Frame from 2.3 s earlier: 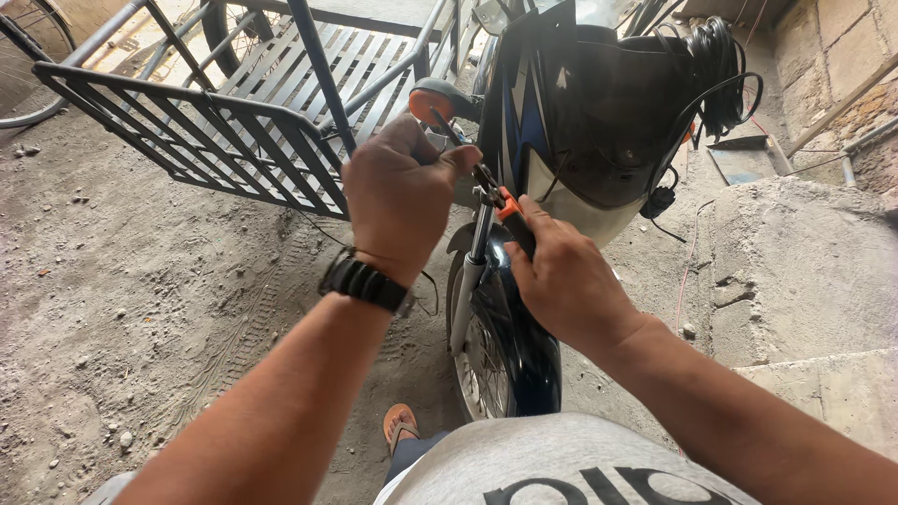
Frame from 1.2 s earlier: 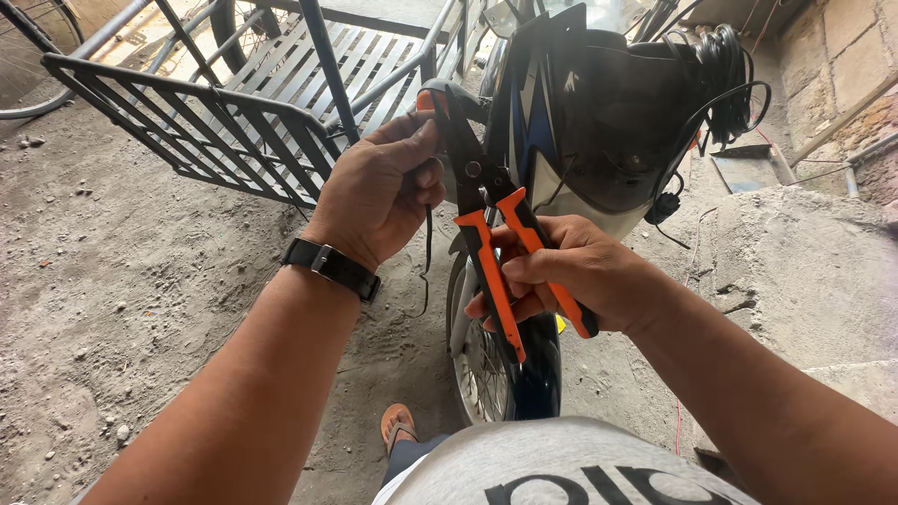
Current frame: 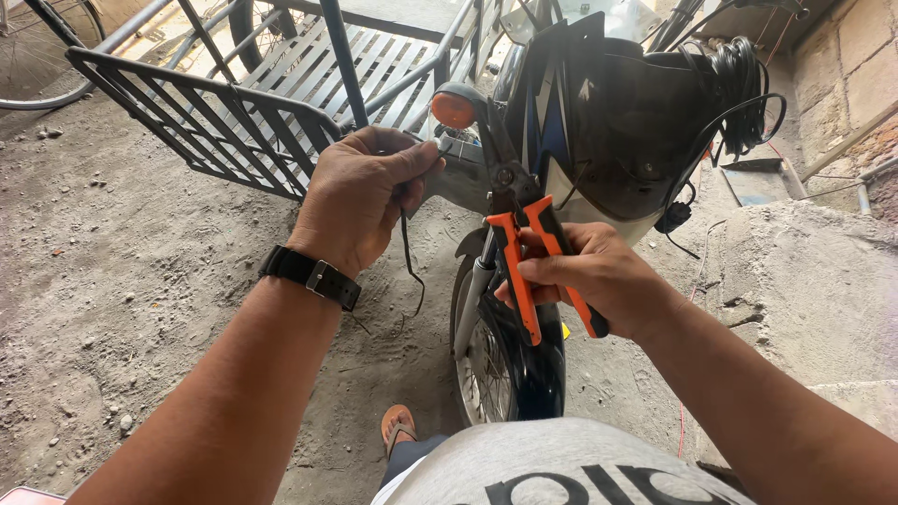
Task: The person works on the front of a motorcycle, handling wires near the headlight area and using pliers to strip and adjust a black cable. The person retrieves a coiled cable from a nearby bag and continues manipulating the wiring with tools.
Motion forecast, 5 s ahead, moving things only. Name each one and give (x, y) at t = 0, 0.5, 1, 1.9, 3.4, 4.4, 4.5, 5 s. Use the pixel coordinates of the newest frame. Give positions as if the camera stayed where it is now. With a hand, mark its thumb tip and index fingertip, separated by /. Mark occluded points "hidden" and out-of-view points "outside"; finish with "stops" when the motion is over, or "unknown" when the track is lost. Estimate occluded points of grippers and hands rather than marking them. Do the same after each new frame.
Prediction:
orange and black wire stripper pliers: (519, 215) (499, 246) (497, 245) (496, 231) (501, 247) (508, 242) (508, 239) (504, 251)
short black wire: (404, 227) (401, 234) (409, 240) (399, 248) (405, 308) (410, 296) (409, 292) (388, 285)
left hand: (425, 142)/(419, 145) (425, 141)/(432, 153) (422, 146)/(428, 153) (434, 161)/(435, 172) (438, 195)/(436, 194) (452, 190)/(450, 195) (454, 190)/(451, 196) (466, 210)/(446, 204)
right hand: (527, 266)/(512, 254) (512, 288)/(513, 295) (505, 291)/(519, 306) (512, 272)/(509, 223) (519, 289)/(510, 244) (526, 282)/(520, 230) (526, 282)/(524, 226) (520, 287)/(512, 254)

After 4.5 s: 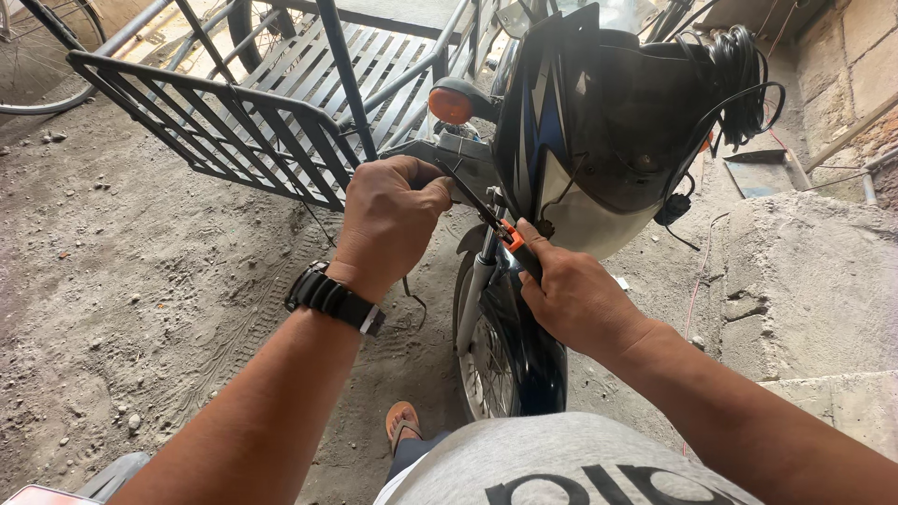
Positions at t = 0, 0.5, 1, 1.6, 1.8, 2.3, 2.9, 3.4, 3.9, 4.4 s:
orange and black wire stripper pliers: (507, 231) (502, 243) (491, 239) (498, 238) (497, 230) (499, 230) (492, 234) (495, 235) (497, 241) (497, 248)
short black wire: (407, 285) (386, 277) (413, 278) (398, 288) (393, 290) (406, 272) (414, 274) (398, 277) (397, 283) (414, 285)
left hand: (451, 182)/(448, 188) (463, 202)/(444, 196) (464, 181)/(431, 193) (456, 182)/(443, 177) (448, 179)/(448, 186) (446, 183)/(445, 186) (438, 176)/(437, 182) (443, 189)/(442, 197) (474, 195)/(456, 198) (474, 197)/(453, 205)
right hand: (524, 274)/(522, 218) (518, 279)/(511, 247) (513, 274)/(509, 242) (512, 275)/(516, 271) (514, 272)/(515, 262) (516, 271)/(525, 275) (510, 274)/(511, 270) (510, 264)/(513, 250) (511, 276)/(515, 259) (517, 286)/(512, 268)

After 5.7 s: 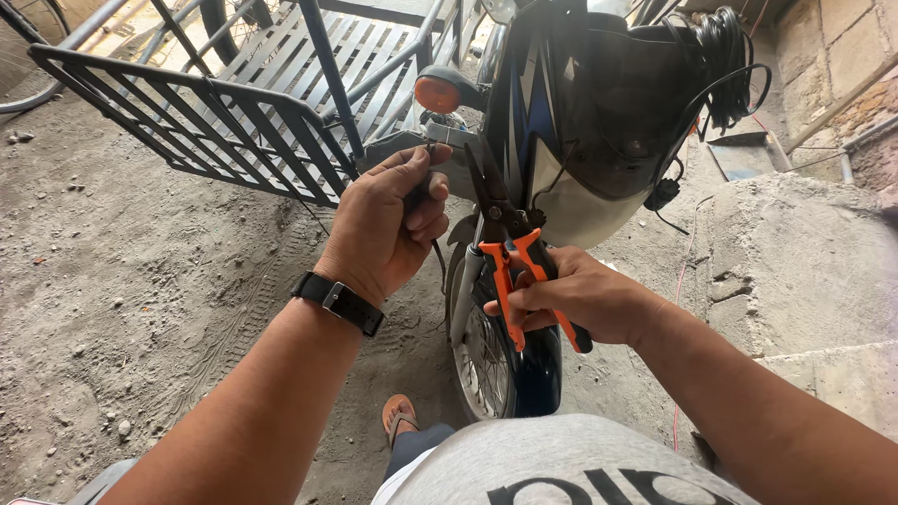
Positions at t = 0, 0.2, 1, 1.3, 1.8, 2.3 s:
orange and black wire stripper pliers: (509, 245) (514, 242) (559, 152) (535, 112) (542, 108) (534, 121)
short black wire: (435, 245) (437, 248) (424, 262) (415, 310) (397, 294) (411, 308)
left hand: (417, 154)/(441, 153) (419, 154)/(441, 153) (452, 170)/(459, 174) (471, 184)/(483, 195) (439, 180)/(450, 193) (454, 180)/(459, 194)
right hand: (514, 293)/(503, 288) (517, 291)/(504, 286) (507, 233)/(510, 196) (483, 188)/(494, 141) (494, 189)/(494, 156) (476, 201)/(477, 168)

